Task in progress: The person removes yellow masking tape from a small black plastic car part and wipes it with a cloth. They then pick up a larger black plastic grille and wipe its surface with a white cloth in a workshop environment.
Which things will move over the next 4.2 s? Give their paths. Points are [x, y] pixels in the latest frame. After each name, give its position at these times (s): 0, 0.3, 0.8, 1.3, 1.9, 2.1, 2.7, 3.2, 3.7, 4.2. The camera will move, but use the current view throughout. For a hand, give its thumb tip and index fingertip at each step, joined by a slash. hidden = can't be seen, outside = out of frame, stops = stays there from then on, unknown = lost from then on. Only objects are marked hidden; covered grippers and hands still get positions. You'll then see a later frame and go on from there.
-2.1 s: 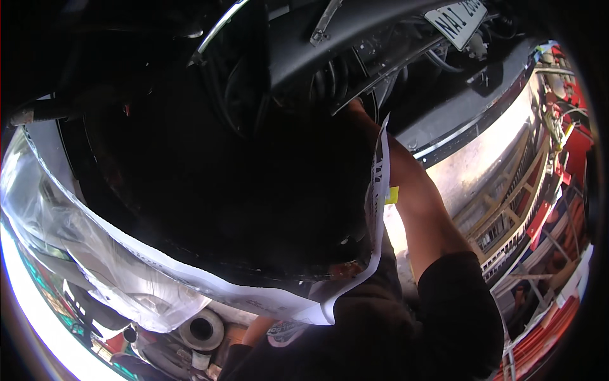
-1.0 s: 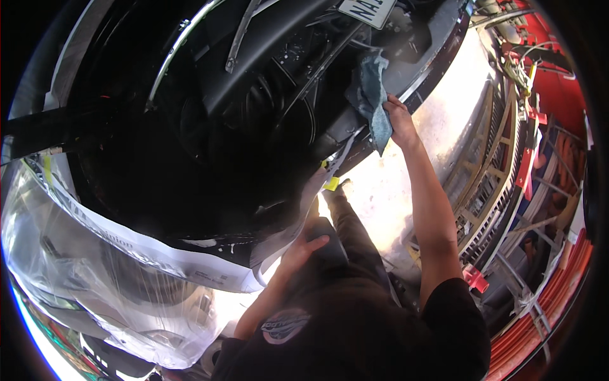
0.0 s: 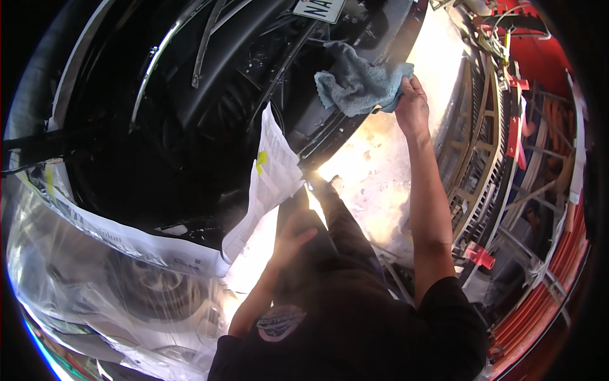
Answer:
blue-grey cloth rag: [360, 84] [402, 88] [334, 82] [320, 99] [371, 194] [373, 216] [407, 212] [382, 204] hidden hidden
small black fin-shaped plastic car part: [312, 236] [310, 234] [304, 221] [303, 216] [326, 226] [339, 230] [356, 244] [327, 243] [291, 268] [298, 261]
left hand: [315, 233]/[305, 210] [313, 231]/[303, 206] [312, 227]/[302, 201] [303, 226]/[295, 201] [330, 218]/[327, 196] [344, 222]/[341, 205] [354, 232]/[352, 220] [322, 239]/[316, 213] [282, 270]/[272, 232] [279, 266]/[259, 230]
right hand: [403, 79]/[394, 71] [430, 81]/[424, 63] [377, 87]/[367, 72] [335, 128]/[347, 108] [378, 215]/[375, 204] [385, 226]/[386, 215] [414, 221]/[416, 202] [410, 207]/[400, 196] unknown

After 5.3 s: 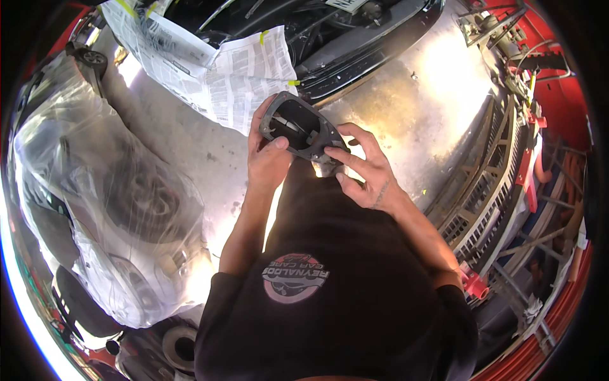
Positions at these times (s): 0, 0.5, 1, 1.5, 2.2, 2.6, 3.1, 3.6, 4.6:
small black fin-shaped plastic car part: [303, 129] [313, 130] [317, 129] [313, 136] [322, 146] [324, 146] [316, 141] [318, 140] [324, 140]
left hand: [286, 141]/[275, 96] [322, 162]/[306, 108] [327, 157]/[313, 106] [298, 133]/[300, 100] [301, 131]/[306, 103] [309, 142]/[304, 104] [312, 166]/[295, 109] [315, 171]/[302, 110] [311, 148]/[302, 100]
right hand: [344, 167]/[330, 149] [326, 147]/[328, 143] [328, 145]/[322, 136] [321, 136]/[315, 125] [315, 123]/[312, 114] [320, 127]/[321, 125] [336, 142]/[330, 128] [336, 145]/[329, 131] [329, 129]/[325, 116]

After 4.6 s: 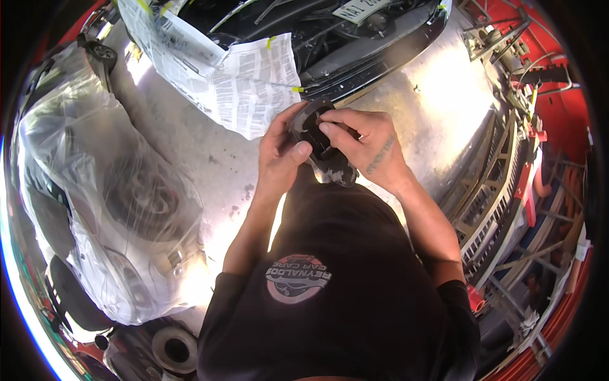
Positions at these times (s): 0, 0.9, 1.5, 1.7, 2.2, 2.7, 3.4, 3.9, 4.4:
small black fin-shaped plastic car part: [322, 140] [330, 157] [332, 164] [335, 162] [314, 153] [329, 159] [329, 167] [315, 162] [322, 163]
left hand: [309, 146]/[303, 102] [307, 133]/[313, 109] [325, 139]/[323, 117] [326, 137]/[325, 115] [305, 130]/[303, 107] [322, 138]/[316, 111] [325, 146]/[319, 122] [301, 141]/[298, 116] [326, 156]/[316, 122]
right hand: [327, 129]/[324, 117] [331, 133]/[327, 120] [337, 119]/[337, 113] [350, 110]/[350, 104] [390, 95]/[387, 90] [338, 128]/[333, 115] [340, 124]/[343, 117] [385, 115]/[377, 105] [331, 133]/[331, 121]

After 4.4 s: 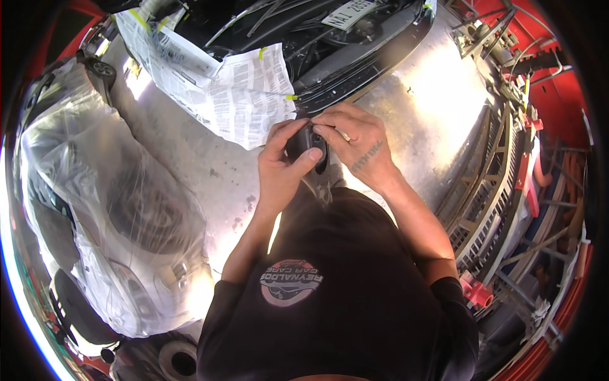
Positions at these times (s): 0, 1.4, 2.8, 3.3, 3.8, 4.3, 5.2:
small black fin-shaped plastic car part: [313, 160] [283, 136] [281, 119] [250, 107] [264, 109] [250, 107] [280, 120]
left hand: [317, 153]/[306, 123] [252, 121]/[257, 98] [257, 125]/[253, 101] [221, 117]/[238, 92] [228, 124]/[251, 92] [221, 117]/[243, 91] [264, 118]/[268, 106]
right hand: [319, 130]/[319, 119] [320, 166]/[320, 151] [309, 157]/[310, 151] [307, 196]/[308, 194] [305, 153]/[306, 144] [296, 188]/[296, 183] [297, 163]/[295, 154]

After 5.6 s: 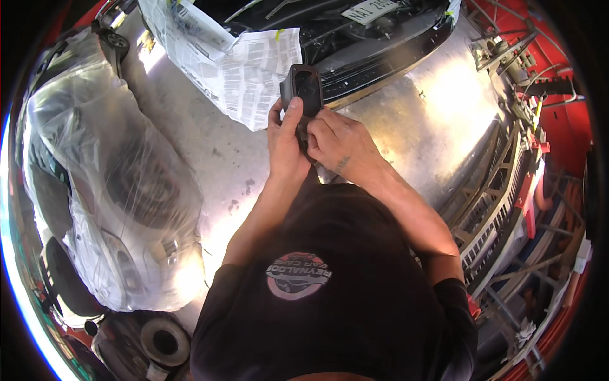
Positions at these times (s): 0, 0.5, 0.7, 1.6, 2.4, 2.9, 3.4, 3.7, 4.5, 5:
small black fin-shaped plastic car part: [302, 102] [313, 112] [310, 111] [307, 115] [309, 115] [309, 115] [307, 111] [304, 104] [328, 109] [338, 108]
left hand: [288, 101]/[295, 95] [282, 103]/[310, 96] [286, 103]/[306, 97] [303, 110]/[296, 104] [304, 109]/[302, 102] [301, 111]/[302, 103] [298, 104]/[302, 99] [296, 105]/[296, 101] [309, 98]/[324, 95] [332, 101]/[331, 98]
right hand: [316, 136]/[316, 131] [321, 140]/[317, 131] [313, 146]/[311, 137] [314, 146]/[313, 137] [317, 142]/[316, 135] [320, 137]/[324, 134] [317, 139]/[314, 128] [313, 145]/[313, 138] [340, 132]/[338, 124] [337, 142]/[339, 135]

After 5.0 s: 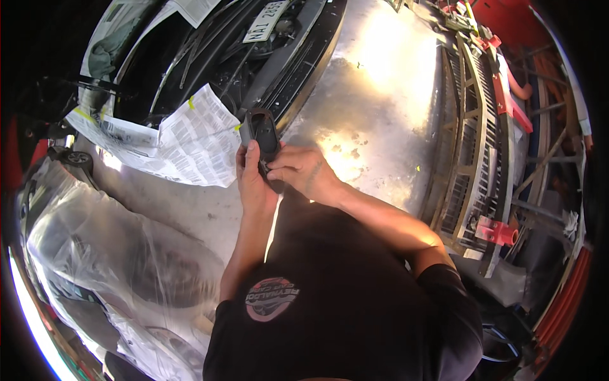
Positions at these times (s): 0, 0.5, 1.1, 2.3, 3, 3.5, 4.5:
small black fin-shaped plastic car part: [261, 145] [258, 146] [267, 153] [163, 257] [125, 254] [98, 233] [66, 199]
left hand: [251, 143]/[254, 137] [257, 147]/[251, 144] [245, 149]/[264, 137] [158, 257]/[163, 248] [120, 258]/[128, 251] [95, 236]/[102, 233] [64, 202]/[68, 197]
right hand: [274, 175]/[273, 168] [276, 174]/[278, 170] [294, 159]/[284, 154] [171, 264]/[168, 261] [129, 258]/[126, 256] [100, 235]/[99, 235] [68, 202]/[67, 202]

